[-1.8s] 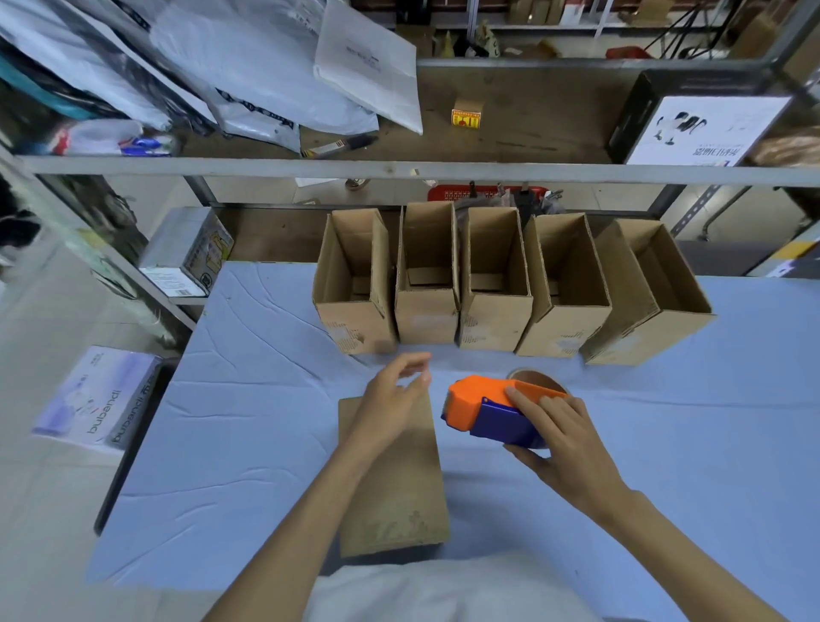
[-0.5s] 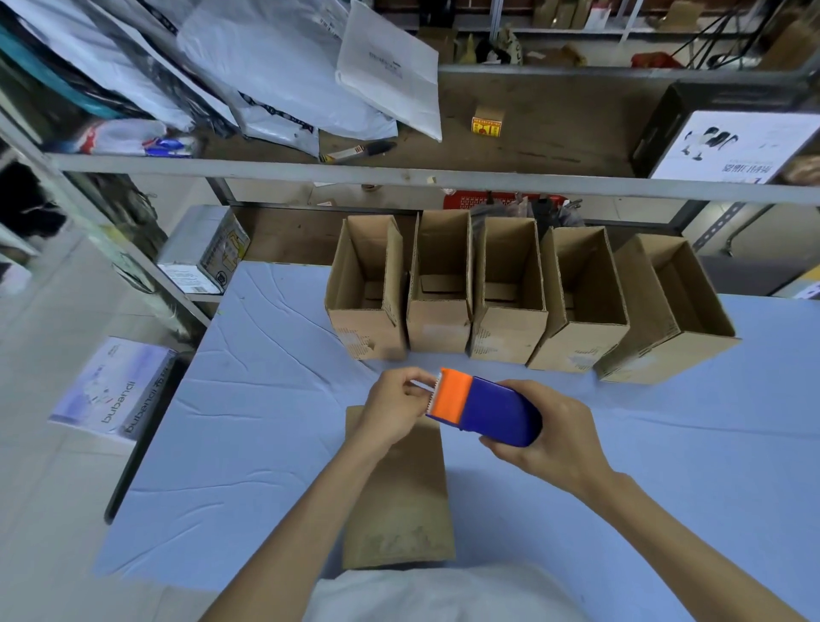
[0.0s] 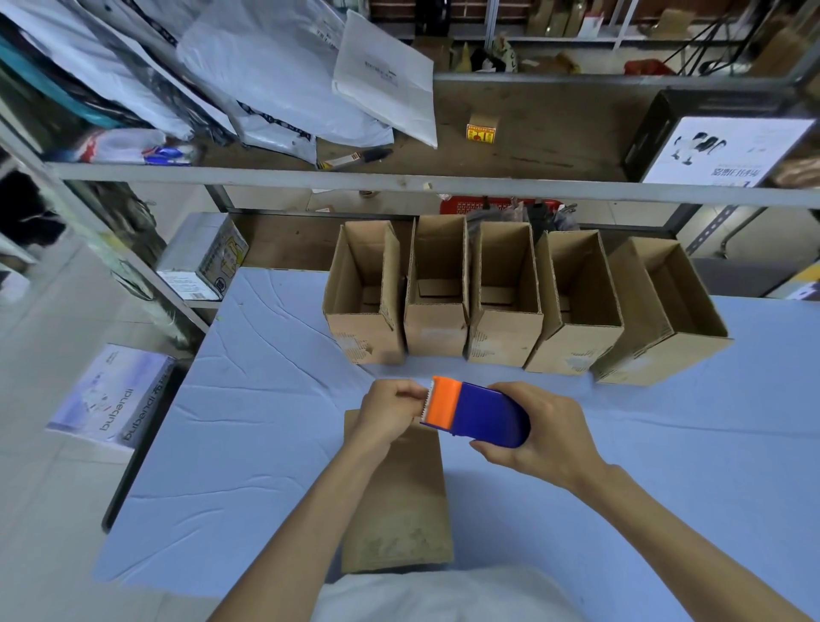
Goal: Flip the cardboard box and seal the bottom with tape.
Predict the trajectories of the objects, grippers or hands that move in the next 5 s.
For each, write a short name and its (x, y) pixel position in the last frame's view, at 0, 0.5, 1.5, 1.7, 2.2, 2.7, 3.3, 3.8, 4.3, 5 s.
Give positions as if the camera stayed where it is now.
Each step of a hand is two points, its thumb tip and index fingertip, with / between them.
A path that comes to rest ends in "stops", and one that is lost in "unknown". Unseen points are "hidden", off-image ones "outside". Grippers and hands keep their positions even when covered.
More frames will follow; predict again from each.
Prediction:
orange and blue tape dispenser: (475, 410) (475, 399) (467, 393) (505, 388) (514, 382) (512, 380) (513, 386) (511, 389) (511, 391) (515, 402)
left hand: (423, 398)/(432, 397) (426, 385)/(429, 385) (403, 390)/(415, 388) (387, 397)/(395, 401) (419, 396)/(395, 371) (422, 393)/(394, 376) (421, 401)/(394, 380) (421, 396)/(385, 348) (417, 403)/(386, 391) (450, 445)/(379, 391)
right hand: (471, 452)/(484, 389) (471, 436)/(483, 376) (467, 425)/(467, 366) (501, 417)/(502, 362) (515, 404)/(517, 352) (512, 402)/(515, 352) (514, 409)/(517, 360) (512, 410)/(514, 360) (511, 412)/(514, 361) (515, 424)/(515, 374)

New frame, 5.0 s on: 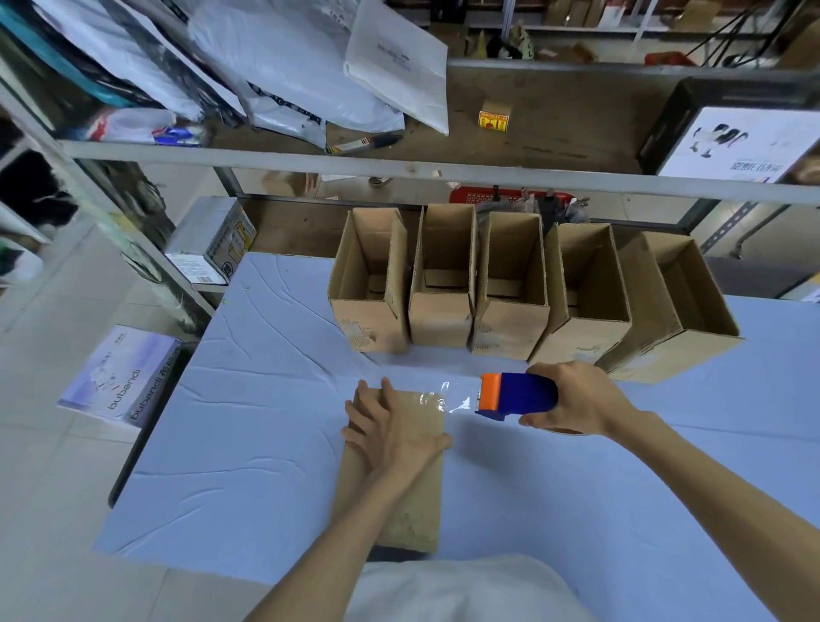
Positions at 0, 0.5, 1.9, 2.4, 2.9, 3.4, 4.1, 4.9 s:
closed brown cardboard box: (392, 472) (415, 449) (378, 436) stops
orange and blue tape dispenser: (518, 394) (497, 381) (502, 403) (520, 417) (502, 418) (477, 405) (499, 394) (522, 430)
left hand: (451, 434)/(382, 378) (428, 403)/(408, 368) (432, 427)/(410, 355) (430, 428)/(410, 356) (434, 432)/(413, 361) (428, 430)/(412, 359) (431, 435)/(415, 362) (439, 429)/(418, 361)
right hand: (516, 416)/(519, 366) (497, 409)/(504, 358) (504, 422)/(496, 365) (524, 440)/(517, 382) (498, 429)/(489, 380) (468, 414)/(467, 371) (517, 424)/(512, 366) (469, 416)/(484, 397)

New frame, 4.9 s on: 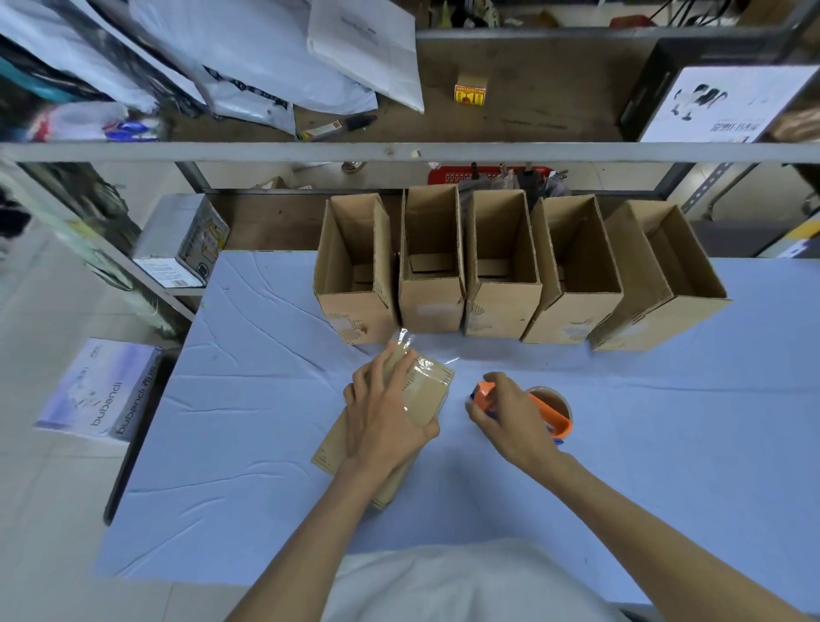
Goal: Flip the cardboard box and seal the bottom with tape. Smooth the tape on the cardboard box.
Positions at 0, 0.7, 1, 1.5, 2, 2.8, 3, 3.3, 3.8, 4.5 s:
closed brown cardboard box: (384, 427) (433, 411) (437, 411) (442, 415) (442, 417) (428, 382) (428, 378) (429, 379) (430, 379) (434, 384)
left hand: (441, 418)/(414, 351) (405, 341)/(395, 334) (406, 342)/(400, 343) (405, 348)/(399, 350) (400, 349)/(398, 351) (397, 334)/(395, 351) (395, 328)/(382, 339) (391, 334)/(386, 328) (402, 338)/(392, 331) (396, 354)/(395, 358)
right hand: (469, 401)/(483, 381) (487, 351)/(485, 357) (477, 347)/(481, 349) (466, 349)/(472, 346) (462, 336)/(465, 335) (454, 339)/(464, 359) (454, 331)/(468, 349) (453, 334)/(476, 319) (421, 345)/(464, 331) (467, 353)/(454, 340)

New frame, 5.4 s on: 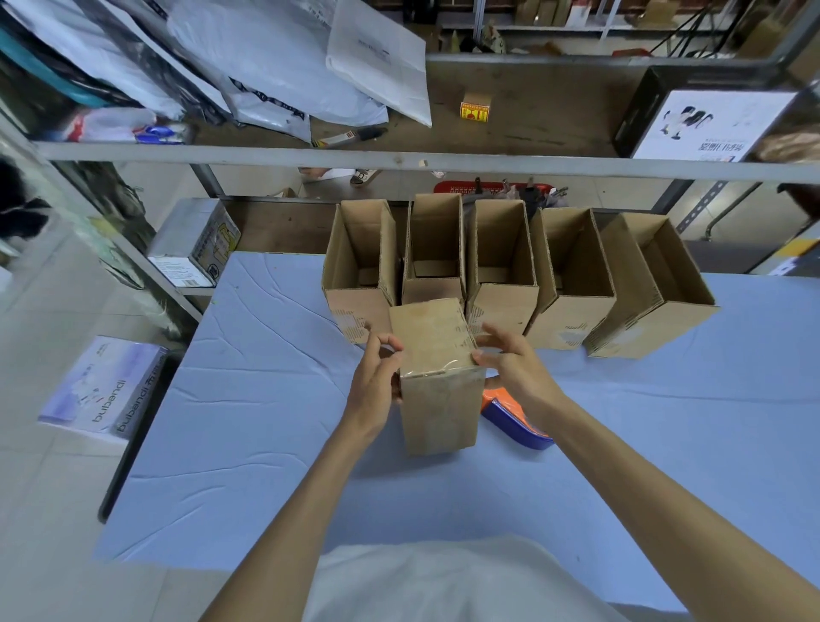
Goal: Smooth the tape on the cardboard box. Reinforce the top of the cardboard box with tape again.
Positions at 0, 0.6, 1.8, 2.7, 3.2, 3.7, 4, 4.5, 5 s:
closed brown cardboard box: (438, 377) (443, 377) (404, 391) (403, 386) stops
orange and blue tape dispenser: (520, 417) (520, 417) (520, 417) (513, 396) (494, 378) (485, 376) (478, 380) (466, 396) (467, 397)
left hand: (404, 349)/(402, 353) (422, 363)/(429, 340) (388, 408)/(364, 377) (380, 393)/(363, 355) (437, 391)/(461, 371) (433, 379)/(455, 365) (437, 382)/(452, 372) (436, 392)/(446, 393) (435, 364)/(435, 374)
right hand: (475, 354)/(474, 327) (441, 388)/(478, 331) (444, 424)/(443, 381) (520, 423)/(512, 404) (501, 408)/(507, 399) (489, 407)/(497, 394) (488, 409)/(495, 398) (475, 424)/(483, 413) (477, 426)/(482, 383)

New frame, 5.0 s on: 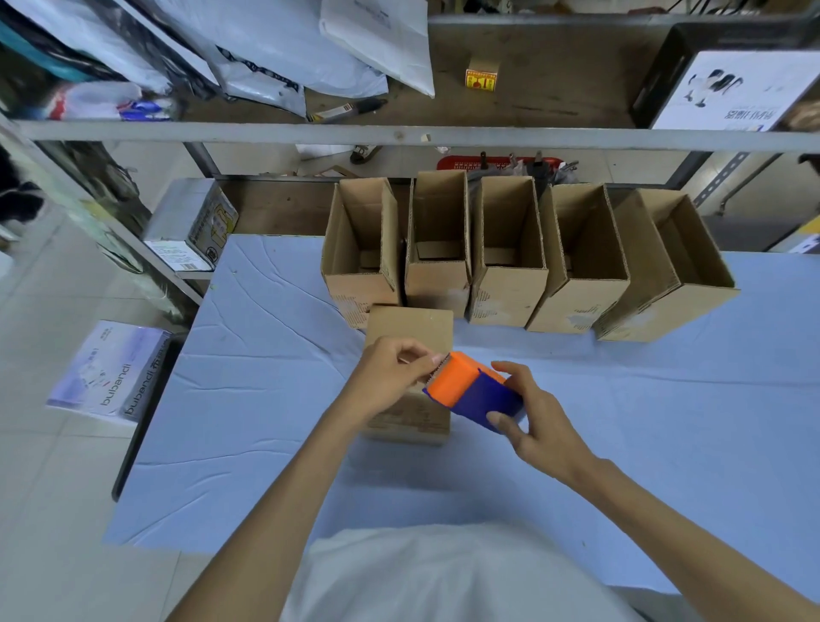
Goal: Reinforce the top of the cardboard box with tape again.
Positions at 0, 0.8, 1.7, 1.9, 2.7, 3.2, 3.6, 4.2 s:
orange and blue tape dispenser: (474, 391) (480, 391) (478, 387) (480, 388) (485, 419) (542, 454) (546, 440) (539, 440)
left hand: (440, 354)/(440, 363) (432, 365)/(430, 370) (435, 362)/(424, 362) (431, 366)/(429, 372) (417, 405)/(428, 410) (426, 436)/(426, 439) (443, 428)/(428, 415) (441, 424)/(405, 402)
right hand: (484, 417)/(489, 372) (470, 428)/(488, 381) (471, 422)/(489, 379) (471, 423)/(491, 382) (483, 449)/(491, 404) (543, 486)/(547, 443) (551, 472)/(554, 430) (542, 470)/(543, 423)

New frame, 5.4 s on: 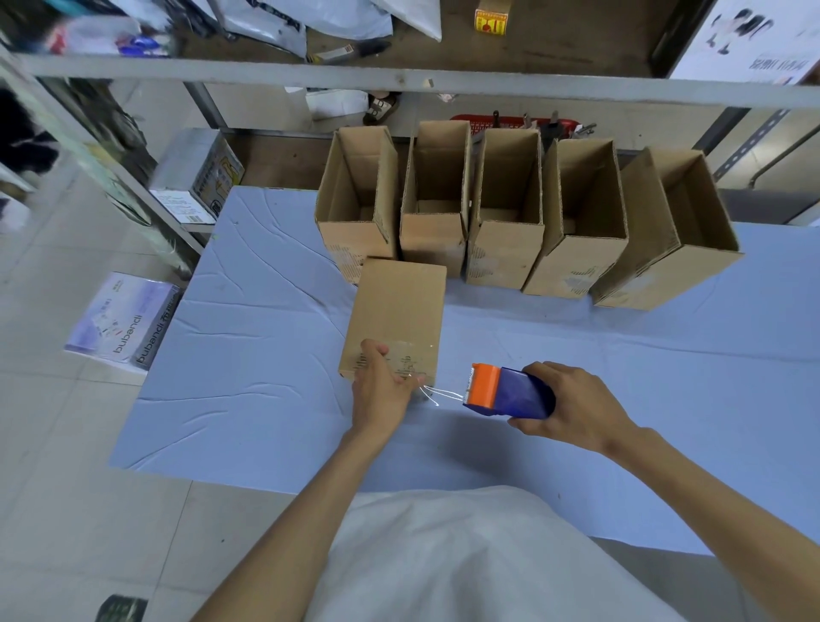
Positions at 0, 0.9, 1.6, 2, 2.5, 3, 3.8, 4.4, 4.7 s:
closed brown cardboard box: (395, 326) (395, 326) (399, 325) (441, 325) (438, 325) (439, 330) (467, 336) (471, 340) (478, 340)
orange and blue tape dispenser: (509, 391) (506, 392) (506, 391) (503, 377) (475, 374) (462, 370) (480, 382) (519, 395) (524, 395)
left hand: (422, 375)/(387, 353) (426, 373)/(370, 338) (446, 346)/(368, 301) (441, 331)/(398, 300) (412, 335)/(391, 315) (404, 356)/(399, 338) (451, 347)/(432, 321) (456, 354)/(439, 325) (464, 360)/(440, 322)
right hand: (512, 423)/(519, 382) (509, 421)/(517, 382) (507, 420)/(515, 376) (504, 410)/(504, 355) (473, 405)/(472, 344) (453, 403)/(459, 338) (477, 423)/(470, 352) (527, 421)/(505, 352) (530, 419)/(510, 354)

